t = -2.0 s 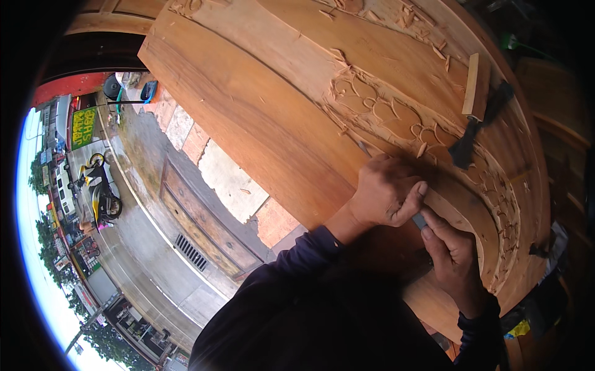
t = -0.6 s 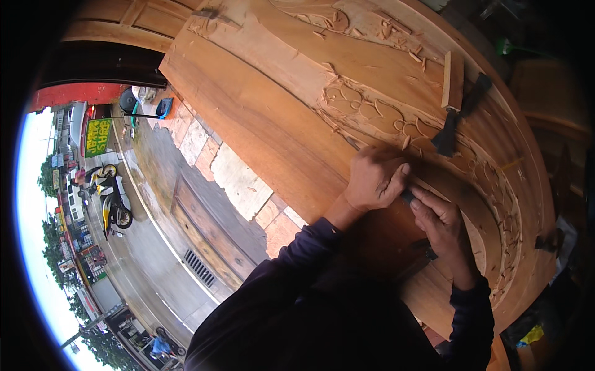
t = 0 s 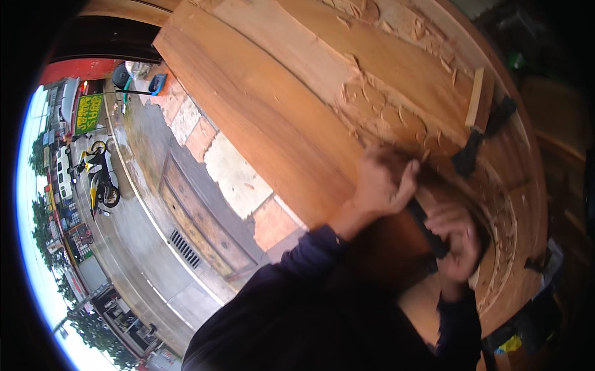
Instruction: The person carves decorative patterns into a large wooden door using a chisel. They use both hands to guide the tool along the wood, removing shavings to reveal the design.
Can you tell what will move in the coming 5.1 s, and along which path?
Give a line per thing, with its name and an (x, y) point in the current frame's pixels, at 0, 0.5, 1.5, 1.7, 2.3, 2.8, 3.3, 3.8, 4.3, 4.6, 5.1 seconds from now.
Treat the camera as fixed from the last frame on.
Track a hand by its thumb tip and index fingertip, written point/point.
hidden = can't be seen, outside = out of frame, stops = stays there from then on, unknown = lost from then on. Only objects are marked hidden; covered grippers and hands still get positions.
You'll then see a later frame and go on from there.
narrow chisel with black handle: (416, 212) (412, 204) (419, 214) (416, 210) (407, 211) (411, 209) (406, 198) (427, 229) (416, 204) (405, 201) (412, 204)
left hand: (413, 169)/(406, 179) (411, 164)/(407, 172) (429, 194)/(420, 184) (425, 178)/(419, 177) (408, 171)/(399, 182) (411, 167)/(402, 179) (398, 150)/(397, 158) (431, 213)/(415, 201) (427, 176)/(414, 172) (417, 163)/(410, 162) (415, 168)/(412, 171)
right hand: (459, 235)/(438, 230) (422, 211)/(424, 190) (422, 220)/(418, 202) (420, 214)/(418, 194) (456, 249)/(436, 240) (463, 243)/(440, 231) (441, 212)/(414, 215) (422, 230)/(418, 220) (429, 199)/(415, 190) (415, 202)/(405, 189) (419, 206)/(406, 194)

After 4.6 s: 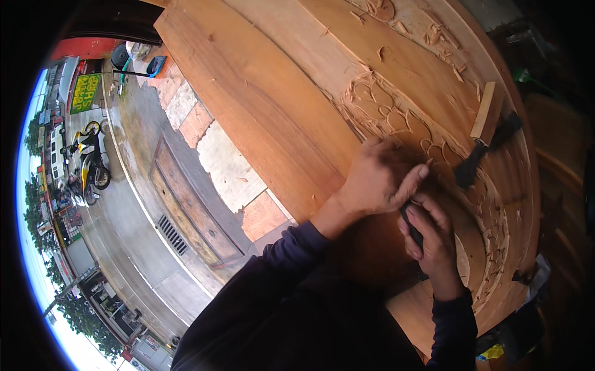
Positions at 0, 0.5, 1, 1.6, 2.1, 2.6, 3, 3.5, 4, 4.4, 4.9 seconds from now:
narrow chisel with black handle: (406, 210) (414, 214) (406, 212) (391, 197) (418, 200) (400, 213) (407, 215) (402, 199) (409, 210) (410, 215) (411, 207)
left hand: (423, 173)/(414, 170) (421, 178)/(417, 180) (414, 172)/(410, 181) (400, 154)/(391, 171) (332, 132)/(331, 103) (413, 181)/(408, 179) (414, 180)/(402, 187) (408, 164)/(397, 171) (416, 175)/(406, 181) (412, 178)/(407, 180) (416, 163)/(406, 174)
right hand: (417, 212)/(406, 197) (421, 218)/(408, 203) (415, 216)/(404, 202) (393, 206)/(391, 192) (430, 236)/(427, 216) (407, 221)/(401, 209) (411, 217)/(405, 204) (406, 206)/(397, 195) (414, 212)/(403, 196) (412, 214)/(402, 197) (454, 219)/(442, 206)

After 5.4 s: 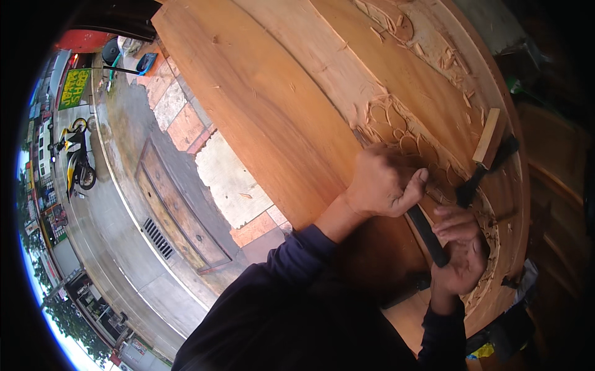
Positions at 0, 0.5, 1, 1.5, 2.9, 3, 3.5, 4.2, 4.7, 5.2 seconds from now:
narrow chisel with black handle: (416, 215) (414, 231) (412, 226) (406, 227) (402, 214) (400, 228) (396, 224) (399, 215) (400, 243) (411, 231)
left hand: (418, 175)/(414, 182) (426, 203)/(419, 197) (418, 190)/(417, 190) (414, 192)/(409, 196) (409, 168)/(400, 174) (411, 187)/(400, 191) (407, 190)/(397, 192) (406, 171)/(388, 180) (410, 210)/(400, 207) (422, 202)/(410, 200)
right hand: (455, 236)/(437, 235) (418, 232)/(411, 218) (418, 227)/(407, 222) (411, 231)/(405, 220) (419, 225)/(413, 223) (409, 233)/(406, 222) (402, 235)/(397, 207) (443, 253)/(416, 231) (392, 234)/(396, 221) (413, 232)/(409, 220)

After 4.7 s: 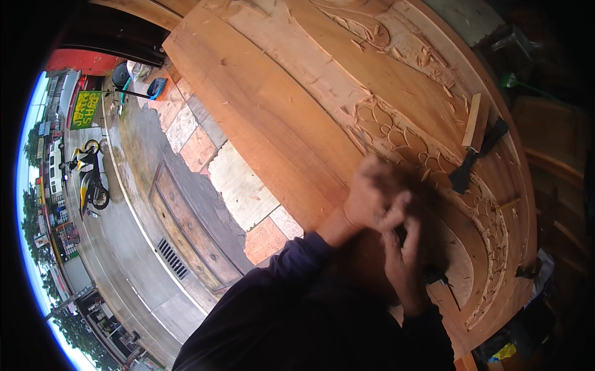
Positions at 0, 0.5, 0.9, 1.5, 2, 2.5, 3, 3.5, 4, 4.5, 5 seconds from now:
narrow chisel with black handle: (401, 233) (409, 219) (399, 206) (404, 205) (411, 202) (418, 201) (412, 217) (414, 200) (406, 212) (426, 194) (403, 212)
left hand: (406, 199)/(397, 199) (416, 190)/(406, 191) (405, 177)/(399, 183) (407, 173)/(401, 180) (412, 170)/(408, 174) (418, 177)/(412, 177) (412, 180)/(403, 182) (414, 175)/(407, 170) (403, 172)/(400, 182) (335, 142)/(349, 131) (420, 211)/(407, 199)
right hand: (392, 226)/(396, 214) (411, 221)/(406, 209) (403, 210)/(397, 201) (410, 207)/(402, 203) (413, 197)/(401, 192) (423, 201)/(412, 193) (412, 202)/(400, 206) (424, 202)/(415, 193) (412, 207)/(400, 206) (440, 216)/(433, 198) (413, 219)/(403, 221)

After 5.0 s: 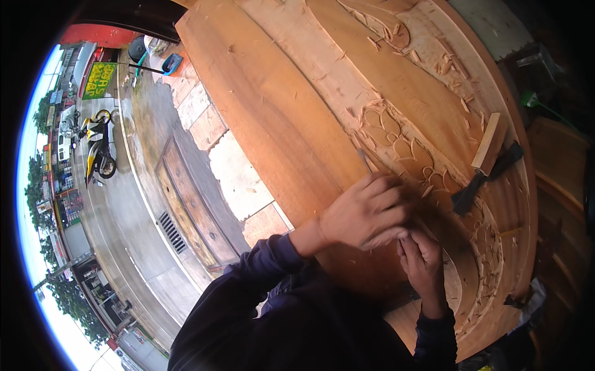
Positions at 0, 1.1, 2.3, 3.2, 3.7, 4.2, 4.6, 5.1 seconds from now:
narrow chisel with black handle: (395, 226) (396, 218) (397, 213) (427, 201) (466, 263) stops
wide chisel with wooden block handle: (484, 159) (484, 159) (484, 159) (484, 159) (484, 159) (484, 140) (495, 171) (422, 117)
left hand: (412, 229)/(400, 214) (398, 180)/(396, 184) (403, 174)/(392, 182) (343, 135)/(358, 118) (235, 48)/(244, 49) (231, 46)/(241, 41) (218, 36)/(218, 22) (234, 34)/(236, 19)
right hand: (405, 235)/(394, 234) (433, 247)/(411, 239) (399, 216)/(394, 210) (441, 243)/(448, 221) (465, 290)/(472, 281) (483, 138)/(508, 124) (513, 168)/(518, 148) (475, 125)/(457, 97)

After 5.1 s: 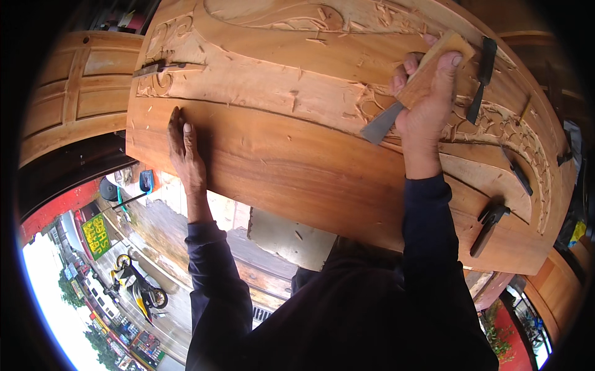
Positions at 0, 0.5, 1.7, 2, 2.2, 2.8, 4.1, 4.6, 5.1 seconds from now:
wide chisel with wooden block handle: (422, 85) (412, 78) (406, 68) (392, 65) (376, 62) (387, 64) (435, 83) (416, 77) (419, 78)
left hand: (187, 124)/(177, 109) (180, 126)/(173, 112) (177, 132)/(173, 115) (175, 132)/(171, 115) stops
right hand: (460, 57)/(422, 38) (450, 51)/(416, 43) (454, 47)/(411, 39) (444, 42)/(400, 36) (435, 42)/(392, 36) (442, 39)/(393, 34) (476, 67)/(430, 52) (455, 60)/(412, 48) (453, 53)/(413, 52)

